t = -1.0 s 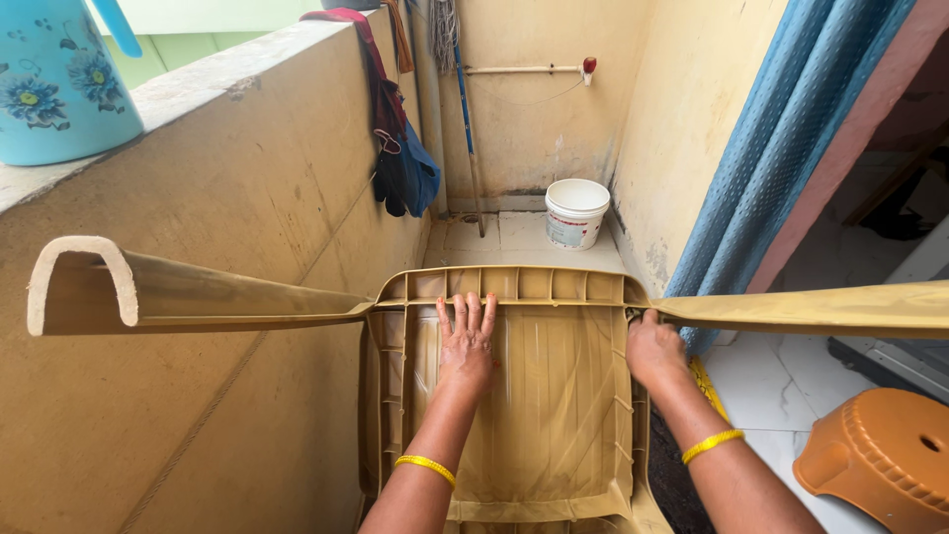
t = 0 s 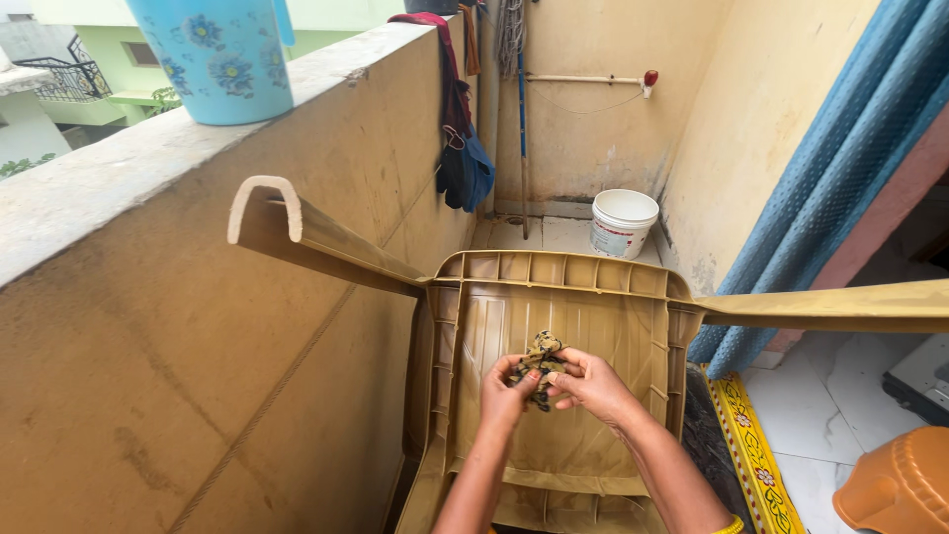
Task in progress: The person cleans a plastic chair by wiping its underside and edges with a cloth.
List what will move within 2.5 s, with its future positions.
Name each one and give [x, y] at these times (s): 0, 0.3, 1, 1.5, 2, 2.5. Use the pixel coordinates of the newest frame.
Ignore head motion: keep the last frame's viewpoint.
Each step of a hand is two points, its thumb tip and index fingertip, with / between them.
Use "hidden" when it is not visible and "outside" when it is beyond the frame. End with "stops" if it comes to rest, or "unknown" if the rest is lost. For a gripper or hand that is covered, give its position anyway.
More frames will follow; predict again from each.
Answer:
dark patterned cleaning cloth: [541, 368] [488, 329] [430, 304] [434, 310] [482, 349] [539, 397]
left hand: [537, 372]/[531, 362] [465, 316]/[452, 306] [452, 316]/[446, 295] [460, 322]/[455, 322] [457, 406]/[451, 402] [528, 385]/[536, 373]
right hand: [552, 377]/[547, 355] [524, 370]/[518, 346] [525, 444]/[522, 405] [524, 443]/[519, 402] [525, 462]/[517, 406] [557, 396]/[551, 389]

